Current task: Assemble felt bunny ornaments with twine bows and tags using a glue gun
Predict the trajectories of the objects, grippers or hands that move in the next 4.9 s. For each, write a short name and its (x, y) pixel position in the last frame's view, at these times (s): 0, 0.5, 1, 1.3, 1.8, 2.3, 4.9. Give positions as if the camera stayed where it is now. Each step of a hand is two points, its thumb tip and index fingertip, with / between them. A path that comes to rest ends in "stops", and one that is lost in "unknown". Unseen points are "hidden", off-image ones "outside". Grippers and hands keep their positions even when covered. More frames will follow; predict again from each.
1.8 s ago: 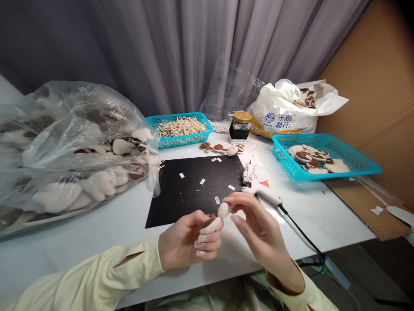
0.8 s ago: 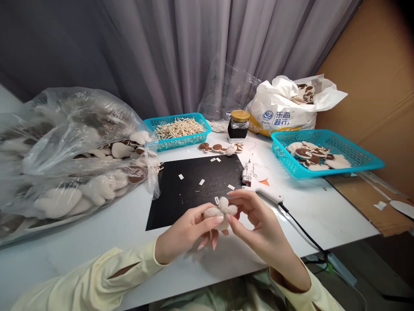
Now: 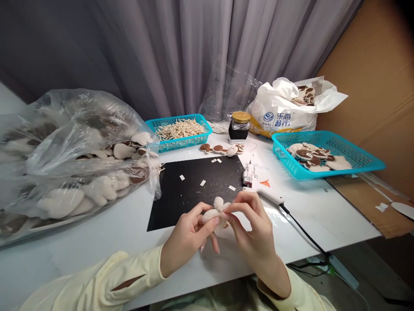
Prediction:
brown and white felt bunny: (217, 214) (216, 213) (215, 217) (214, 217) (215, 223) (216, 219) (214, 211)
white hot glue gun: (260, 187) (260, 187) (260, 187) (260, 187) (260, 187) (260, 187) (270, 221)
left hand: (223, 219)/(221, 219) (222, 216)/(218, 217) (217, 211)/(219, 219) (214, 208)/(218, 219) (220, 214)/(224, 248) (218, 216)/(220, 231) (219, 215)/(220, 212)
right hand: (232, 210)/(227, 214) (234, 210)/(227, 212) (232, 212)/(226, 220) (227, 214)/(226, 220) (227, 216)/(227, 222) (230, 210)/(228, 217) (268, 246)/(283, 272)

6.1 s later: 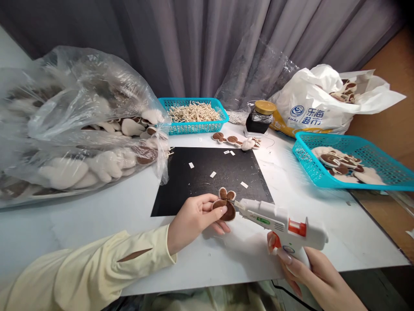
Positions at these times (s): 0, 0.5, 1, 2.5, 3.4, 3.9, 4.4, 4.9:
brown and white felt bunny: (224, 206) (227, 216) (217, 198) (220, 194) (215, 194) (202, 187) (212, 202) (211, 202)
white hot glue gun: (283, 227) (301, 251) (336, 258) (312, 192) (280, 185) stops
bunch of twine bows: hidden hidden hidden hidden hidden (192, 120) (193, 160) (197, 159)
left hand: (229, 208)/(229, 209) (228, 216)/(232, 219) (215, 198)/(225, 195) (223, 198)/(222, 187) (218, 200)/(221, 193) (206, 192)/(208, 191) (214, 209)/(217, 205) (212, 209)/(217, 206)
right hand: (281, 252)/(297, 285) (298, 279)/(285, 245) (328, 278)/(316, 247) (305, 210)/(288, 205) unknown

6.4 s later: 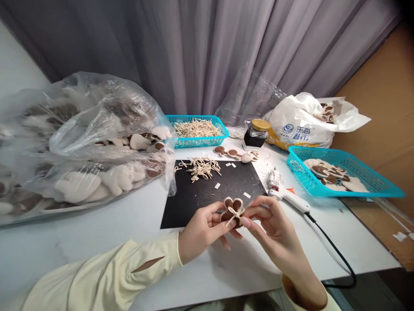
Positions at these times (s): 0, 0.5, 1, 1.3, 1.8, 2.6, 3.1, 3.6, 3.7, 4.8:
brown and white felt bunny: (232, 214) (233, 215) (230, 215) (231, 216) (232, 211) (234, 212) (257, 200) (254, 204) (243, 212) (227, 223)
single twine bow: (235, 213) (234, 212) (231, 211) (231, 211) (232, 207) (233, 208) (254, 195) (252, 201) (239, 210) (221, 219)
left hand: (240, 221)/(240, 213) (241, 224)/(239, 214) (236, 214)/(238, 217) (234, 214)/(237, 217) (237, 212)/(237, 210) (243, 216)/(241, 210) unknown
right hand: (247, 220)/(253, 210) (244, 218)/(250, 207) (242, 222)/(244, 210) (243, 220)/(246, 209) (242, 216)/(246, 203) (245, 221)/(241, 212) (259, 205)/(259, 200) (262, 207)/(259, 203) (252, 216)/(251, 210) (257, 212)/(262, 217)

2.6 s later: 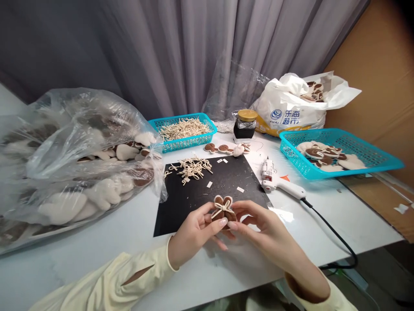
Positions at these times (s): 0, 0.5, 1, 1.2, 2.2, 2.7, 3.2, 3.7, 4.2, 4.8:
brown and white felt bunny: (223, 213) (249, 195) (246, 200) (232, 212) (217, 226) (214, 223) (198, 197) stops
single twine bow: (223, 208) (247, 190) (244, 197) (229, 209) (212, 221) (211, 217) (192, 194) stops
right hand: (234, 222)/(230, 211) (252, 200)/(251, 195) (253, 203)/(251, 198) (241, 215)/(241, 208) (243, 212)/(250, 215) (264, 214)/(268, 220) (336, 187)/(342, 189) (230, 251)/(215, 242) (257, 240)/(225, 229) (260, 259)/(222, 219)

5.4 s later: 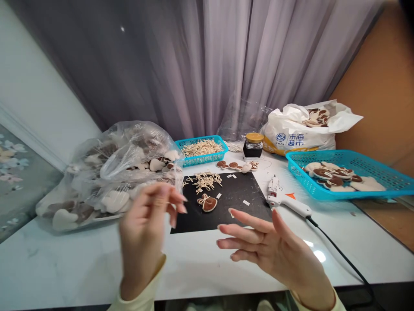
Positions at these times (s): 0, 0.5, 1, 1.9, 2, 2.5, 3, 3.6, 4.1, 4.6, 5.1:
left hand: (167, 190)/(172, 194) (182, 205)/(181, 202) (233, 222)/(245, 233) (239, 232)/(260, 249) (242, 235)/(263, 253) (240, 237)/(272, 256) (240, 231)/(270, 250) (240, 228)/(252, 240) (238, 227)/(260, 240) (241, 228)/(260, 226) (242, 230)/(254, 242)
right hand: (273, 207)/(233, 214) (284, 195)/(248, 208) (248, 227)/(243, 214) (242, 234)/(234, 238) (238, 235)/(232, 243) (240, 235)/(229, 247) (247, 234)/(236, 239) (246, 235)/(238, 250) (253, 229)/(240, 229) (253, 222)/(242, 214) (243, 240)/(234, 201)

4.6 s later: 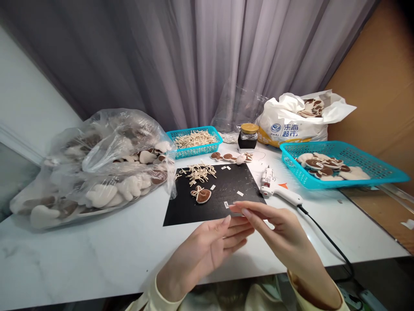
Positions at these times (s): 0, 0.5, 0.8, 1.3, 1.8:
left hand: (233, 220)/(252, 217) (234, 222)/(246, 233) (226, 220)/(225, 232) (223, 220)/(214, 244) (226, 215)/(236, 244)
right hand: (246, 214)/(234, 206) (235, 231)/(227, 193) (238, 228)/(231, 190) (237, 229)/(228, 193) (222, 234)/(210, 222)

